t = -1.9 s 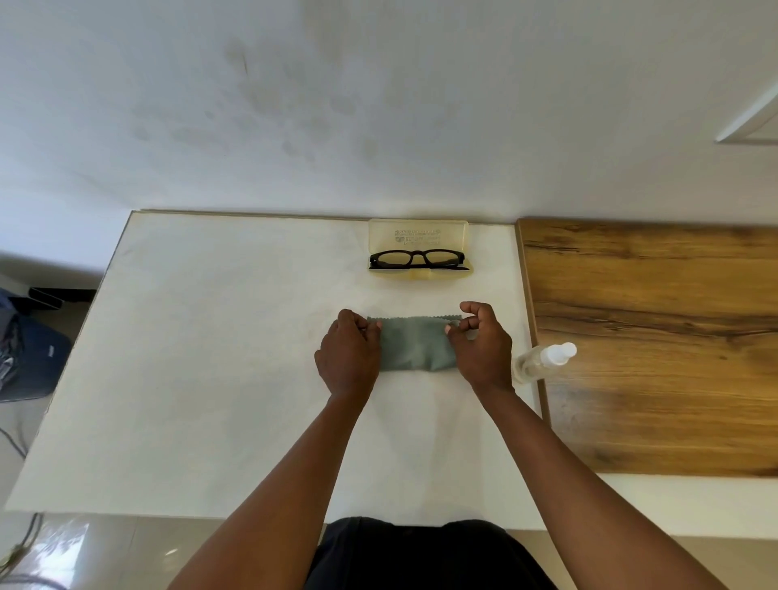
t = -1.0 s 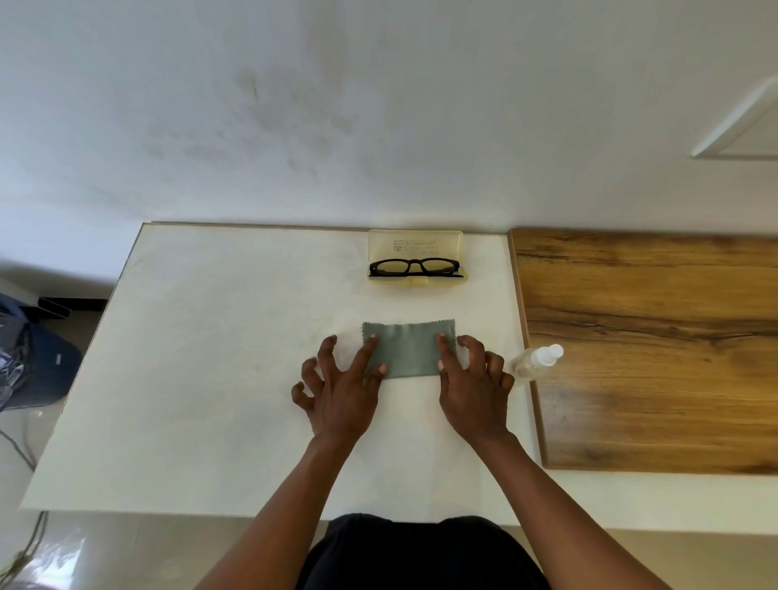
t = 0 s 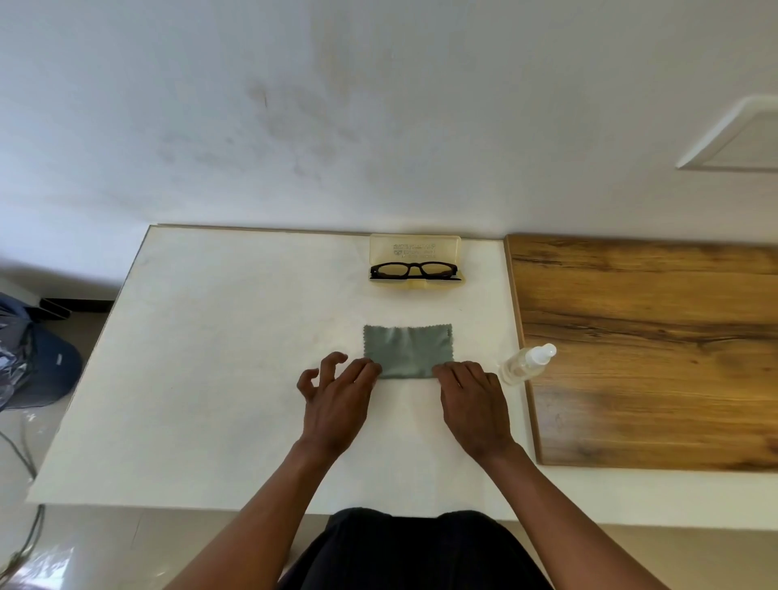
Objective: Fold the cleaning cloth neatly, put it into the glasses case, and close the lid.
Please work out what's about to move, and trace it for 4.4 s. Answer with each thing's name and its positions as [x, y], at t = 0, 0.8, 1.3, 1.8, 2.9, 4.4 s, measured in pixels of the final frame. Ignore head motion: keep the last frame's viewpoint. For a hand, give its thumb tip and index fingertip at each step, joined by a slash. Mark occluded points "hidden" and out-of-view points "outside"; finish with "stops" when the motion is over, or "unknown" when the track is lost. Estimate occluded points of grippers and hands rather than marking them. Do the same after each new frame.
left hand: [357, 395]/[375, 378] [366, 365]/[367, 360] [365, 347]/[355, 344] [365, 357]/[364, 350] [364, 350]/[365, 346] [375, 336]/[368, 348]
right hand: [452, 394]/[441, 376] [447, 374]/[442, 368] [443, 356]/[449, 350] [445, 363]/[442, 359] [441, 360]/[435, 354] [396, 374]/[412, 350]

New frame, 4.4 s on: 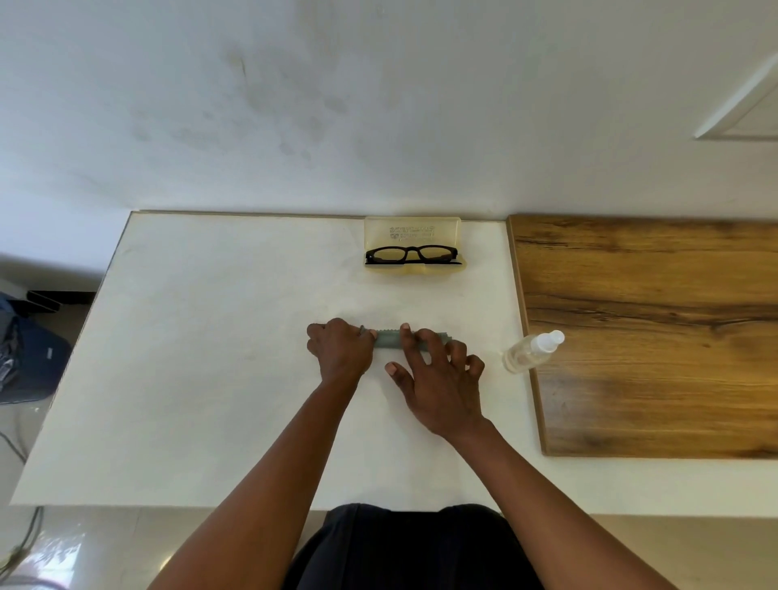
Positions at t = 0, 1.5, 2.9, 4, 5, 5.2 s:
gray-green cleaning cloth: [399, 338] [421, 340] [415, 326] [412, 302] [416, 253] [416, 259]
left hand: [371, 324]/[365, 337] [401, 323]/[388, 339] [407, 311]/[393, 320] [393, 290]/[384, 288] [399, 244]/[395, 243] [399, 252]/[396, 250]
right hand: [395, 364]/[410, 338] [444, 333]/[451, 315] [427, 316]/[429, 319] [423, 293]/[430, 287] [434, 244]/[437, 236] [436, 253]/[437, 243]

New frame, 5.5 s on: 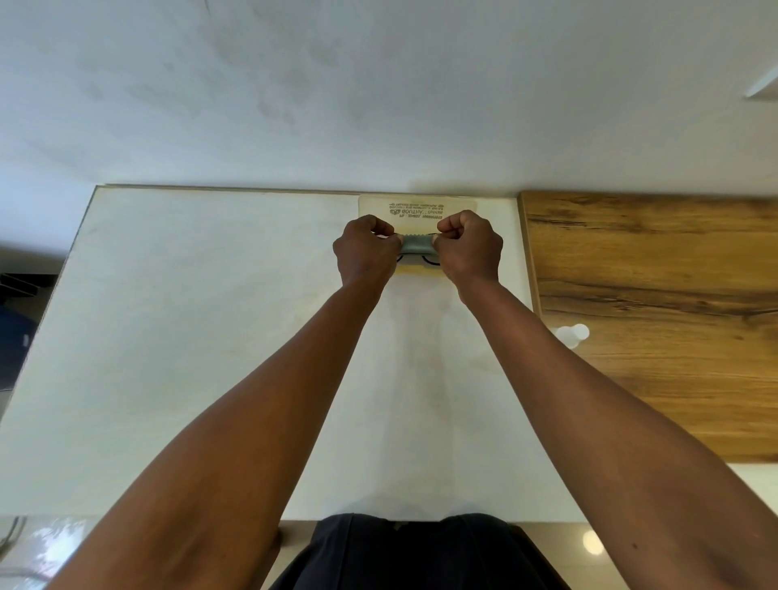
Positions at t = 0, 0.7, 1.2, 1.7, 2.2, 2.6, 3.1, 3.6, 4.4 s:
translucent yellow glasses case: [417, 240] [414, 237] [411, 243] [408, 250] [406, 250] [414, 251] [415, 251] [415, 251] [412, 263]
left hand: [397, 236]/[393, 233] [377, 229]/[357, 229] [352, 247]/[362, 237] [374, 228]/[364, 238] [367, 232]/[366, 244] [393, 274]/[395, 229] [389, 269]/[393, 231] [388, 267]/[390, 233] [375, 250]/[352, 248]
right hand: [439, 236]/[442, 225] [456, 195]/[448, 196] [457, 210]/[451, 203] [451, 261]/[447, 246] [433, 276]/[435, 233] [439, 271]/[436, 232] [439, 273]/[438, 233] [441, 271]/[438, 234] [444, 250]/[469, 244]

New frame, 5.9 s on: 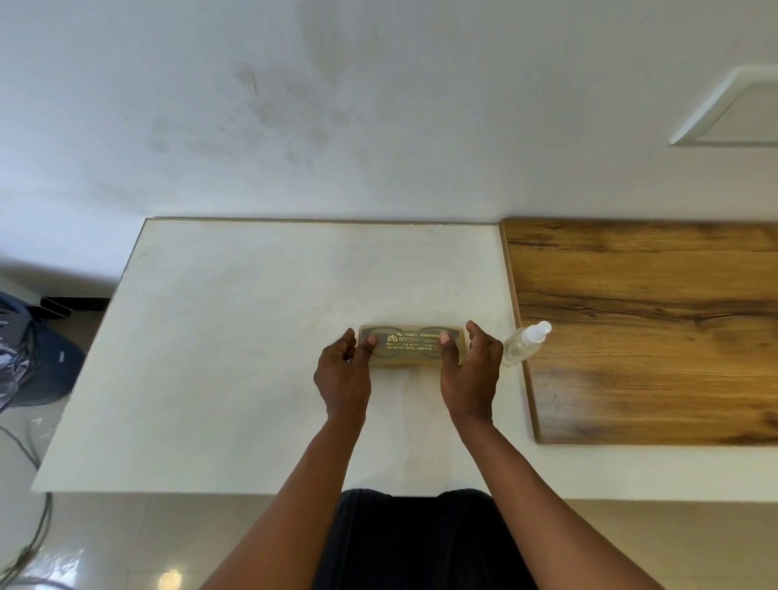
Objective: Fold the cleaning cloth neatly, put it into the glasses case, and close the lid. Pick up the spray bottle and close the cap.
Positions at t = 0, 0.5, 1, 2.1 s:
small clear spray bottle: [523, 344] [523, 344] [525, 340] [489, 332]
left hand: [367, 333]/[345, 330] [447, 335]/[445, 321] [516, 346]/[517, 316] [478, 338]/[476, 318]
right hand: [445, 336]/[466, 322] [479, 363]/[487, 369] [532, 355]/[546, 335] [489, 341]/[496, 320]

